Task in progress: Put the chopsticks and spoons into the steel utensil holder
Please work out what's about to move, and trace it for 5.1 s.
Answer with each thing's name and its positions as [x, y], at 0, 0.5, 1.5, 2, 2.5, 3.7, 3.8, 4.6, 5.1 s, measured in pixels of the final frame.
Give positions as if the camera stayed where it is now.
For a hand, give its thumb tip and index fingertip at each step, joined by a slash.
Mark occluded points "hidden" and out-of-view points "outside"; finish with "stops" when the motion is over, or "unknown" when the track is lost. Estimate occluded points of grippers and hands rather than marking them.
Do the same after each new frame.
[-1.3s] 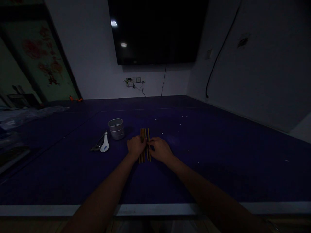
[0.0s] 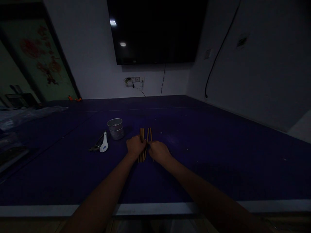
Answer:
right hand: [151, 149]/[149, 148] [150, 147]/[145, 144] [152, 144]/[146, 141] [148, 148]/[145, 148] [146, 149]/[143, 145] [146, 149]/[142, 141] stops

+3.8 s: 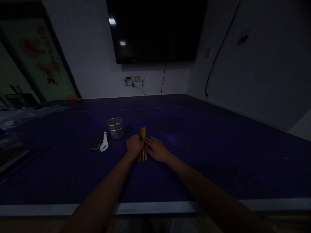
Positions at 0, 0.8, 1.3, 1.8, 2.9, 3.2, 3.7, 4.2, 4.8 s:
left hand: [143, 138]/[140, 139] [143, 138]/[140, 138] [143, 138]/[140, 138] [143, 138]/[140, 139] [142, 138]/[140, 138] [142, 138]/[140, 138] [138, 134]/[135, 138] [102, 126]/[99, 124] [105, 135]/[102, 136]

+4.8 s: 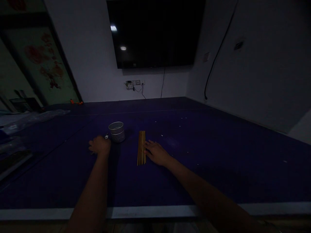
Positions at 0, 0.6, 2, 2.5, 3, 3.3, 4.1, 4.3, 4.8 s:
white ceramic soup spoon: [106, 142] [106, 142] [146, 137] [154, 139] [152, 144] [151, 145] stops
left hand: [107, 139]/[104, 140] [109, 139]/[105, 141] [150, 136]/[150, 131] [144, 137]/[140, 133] [148, 143]/[140, 143] [147, 144]/[140, 142] [145, 143]/[140, 145] stops
right hand: [145, 152]/[142, 146] [144, 151]/[142, 144] [151, 143]/[147, 142] [156, 139]/[153, 141] [155, 144]/[152, 147] [154, 145]/[151, 146] [153, 145]/[151, 148] stops

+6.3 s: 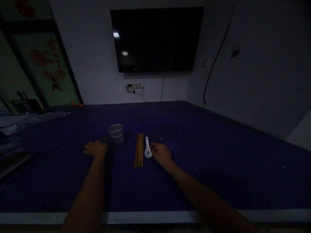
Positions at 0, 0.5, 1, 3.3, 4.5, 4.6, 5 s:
metal spoon: [104, 141] [103, 141] [105, 127] [155, 145] [155, 148] stops
metal spoon: [97, 149] [97, 149] [97, 149] [101, 143] [161, 137] [161, 136] [160, 134]
left hand: [103, 145]/[98, 146] [103, 144]/[102, 144] [106, 127]/[105, 127] [100, 145]/[99, 144] [151, 142]/[156, 138] stops
right hand: [150, 147]/[150, 144] [150, 148]/[150, 144] [151, 145]/[150, 143] [157, 149]/[160, 151] [153, 138]/[147, 137] [153, 139]/[146, 137] [155, 137]/[150, 134]

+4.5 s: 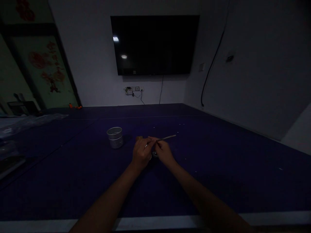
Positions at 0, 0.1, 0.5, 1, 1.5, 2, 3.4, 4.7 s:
metal spoon: [160, 140] [161, 139] [159, 137] [161, 136] [164, 136] [160, 138] [160, 146] [157, 147]
left hand: [150, 145]/[155, 141] [151, 146]/[156, 141] [149, 144]/[155, 139] [150, 145]/[152, 137] [152, 147]/[152, 147] [151, 148]/[151, 148] [155, 162]/[147, 141] [143, 148]/[137, 148]
right hand: [153, 141]/[146, 140] [152, 142]/[145, 140] [154, 140]/[149, 137] [159, 135]/[154, 139] [165, 133]/[159, 136] [154, 140]/[154, 147] [159, 150]/[161, 152] [156, 149]/[156, 150]

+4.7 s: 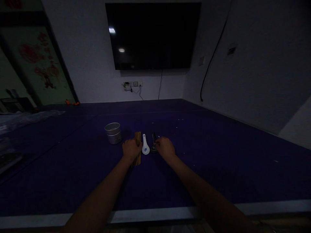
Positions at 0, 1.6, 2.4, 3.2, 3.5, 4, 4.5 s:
metal spoon: [154, 144] [154, 144] [153, 140] [147, 142] stops
left hand: [142, 143]/[136, 144] [141, 139]/[137, 143] [142, 145]/[139, 146] [140, 144]/[138, 145] [139, 143]/[137, 145] [139, 144]/[136, 145] [133, 133]/[131, 134]
right hand: [155, 144]/[155, 145] [143, 154]/[144, 152] [153, 148]/[153, 149] [147, 149]/[145, 149] [153, 144]/[149, 144] [159, 149]/[153, 144] [158, 148]/[150, 144]

